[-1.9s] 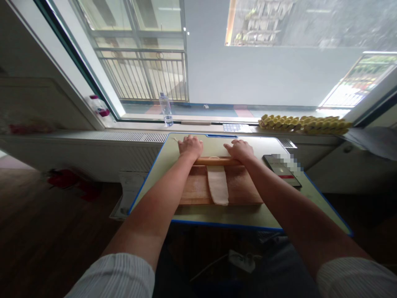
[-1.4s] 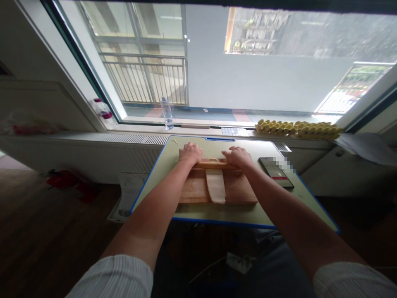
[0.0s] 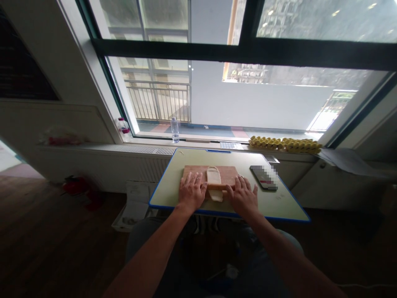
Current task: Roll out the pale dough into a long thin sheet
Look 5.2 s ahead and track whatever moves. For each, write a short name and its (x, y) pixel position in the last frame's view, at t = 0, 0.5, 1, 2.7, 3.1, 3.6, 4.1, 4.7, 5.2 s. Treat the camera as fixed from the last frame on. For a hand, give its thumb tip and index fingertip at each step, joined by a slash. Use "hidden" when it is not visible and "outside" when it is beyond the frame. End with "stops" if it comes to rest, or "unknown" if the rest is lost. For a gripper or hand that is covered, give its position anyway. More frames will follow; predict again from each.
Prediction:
wooden rolling pin: (215, 187) (215, 183) (214, 176) (215, 180) (216, 188) (216, 191) (215, 188) (214, 183) (214, 178)
left hand: (206, 183)/(202, 174) (206, 174)/(204, 170) (206, 165)/(204, 163) (209, 169)/(205, 167) (205, 183)/(203, 177) (204, 184)/(205, 185) (204, 180)/(204, 174) (204, 171)/(205, 168) (203, 160)/(203, 161)
right hand: (228, 186)/(234, 178) (225, 178)/(225, 175) unknown

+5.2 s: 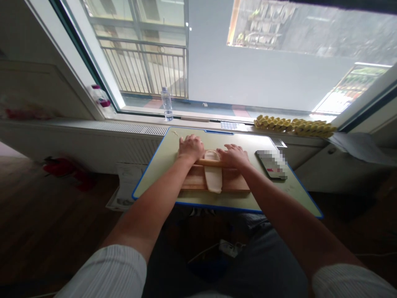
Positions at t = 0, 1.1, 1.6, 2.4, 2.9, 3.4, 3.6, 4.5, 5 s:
wooden rolling pin: (212, 163) (213, 169) (213, 180) (213, 174) (211, 168) (212, 161) (212, 160) (212, 156) (212, 156)
left hand: (201, 142)/(200, 143) (205, 153)/(201, 150) (204, 171)/(198, 162) (204, 162)/(200, 158) (205, 152)/(201, 151) (203, 138)/(201, 140) (202, 135)/(200, 137) (199, 132)/(197, 133) (197, 129)/(196, 130)
right hand: (218, 149)/(224, 146) (219, 157)/(223, 153) (222, 175)/(230, 166) (220, 165)/(228, 158) (219, 157)/(223, 155) (220, 146)/(225, 144) (220, 143)/(225, 141) (219, 134)/(224, 137) (220, 132)/(223, 135)

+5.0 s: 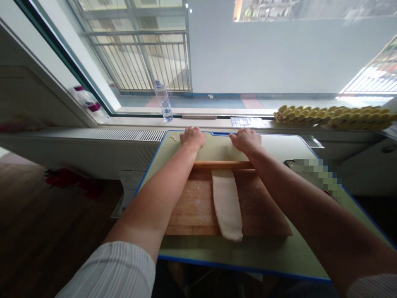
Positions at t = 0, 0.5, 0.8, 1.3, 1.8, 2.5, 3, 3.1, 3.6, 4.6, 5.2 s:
wooden rolling pin: (222, 166) (222, 166) (222, 166) (222, 168) (223, 170) (223, 173) (223, 178) (223, 180) (224, 192) (227, 208) (223, 189)
left hand: (202, 133)/(200, 133) (201, 133)/(200, 133) (202, 135)/(201, 135) (201, 136)/(201, 137) (200, 138)/(201, 138) (201, 144)/(201, 144) (204, 152)/(202, 149) (206, 155)/(202, 151) (208, 175)/(206, 164) (210, 199)/(206, 182) (211, 171)/(206, 162)
right hand: (231, 134)/(236, 137) (233, 135)/(237, 137) (234, 137)/(238, 139) (234, 138)/(239, 140) (234, 142)/(240, 142) (235, 148)/(241, 146) (236, 156)/(243, 153) (236, 159)/(244, 156) (242, 181)/(241, 172) (245, 206)/(252, 187) (235, 176)/(239, 169)

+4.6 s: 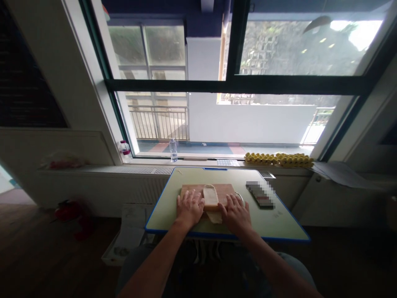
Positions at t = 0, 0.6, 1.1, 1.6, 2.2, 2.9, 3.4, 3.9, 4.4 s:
wooden rolling pin: (212, 208) (211, 200) (210, 196) (210, 194) stops
pale dough strip: (212, 203) (212, 203) (212, 203) (212, 203) (212, 204) (210, 187) (208, 192) stops
left hand: (202, 200)/(200, 194) (203, 188)/(200, 184) (202, 181)/(199, 180) (203, 180)/(200, 179) (208, 184)/(209, 184) (207, 172)/(208, 171) (205, 179)/(205, 178) (208, 177)/(208, 177) (202, 181)/(201, 180)
right hand: (221, 203)/(226, 196) (216, 189)/(220, 187) (215, 182)/(220, 180) (216, 180)/(220, 180) (215, 196)/(216, 196) stops

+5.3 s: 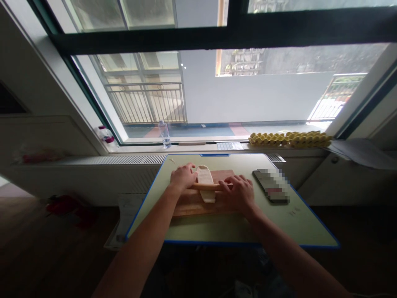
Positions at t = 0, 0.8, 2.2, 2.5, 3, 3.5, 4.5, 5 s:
wooden rolling pin: (207, 187) (208, 185) (208, 182) (208, 183) (209, 186) (209, 192) (210, 201) (209, 191)
left hand: (196, 173)/(195, 168) (194, 178)/(198, 176) (193, 173)/(195, 170) (195, 173)/(196, 169) (195, 176)/(194, 175) (197, 185)/(195, 180) (198, 201)/(194, 187) (198, 183)/(194, 178)
right hand: (221, 182)/(224, 185) (224, 178)/(227, 177) (222, 173)/(220, 165) (220, 173)/(221, 166) (223, 178)/(223, 176) (226, 188)/(228, 182) (226, 204)/(234, 189) (219, 184)/(224, 177)

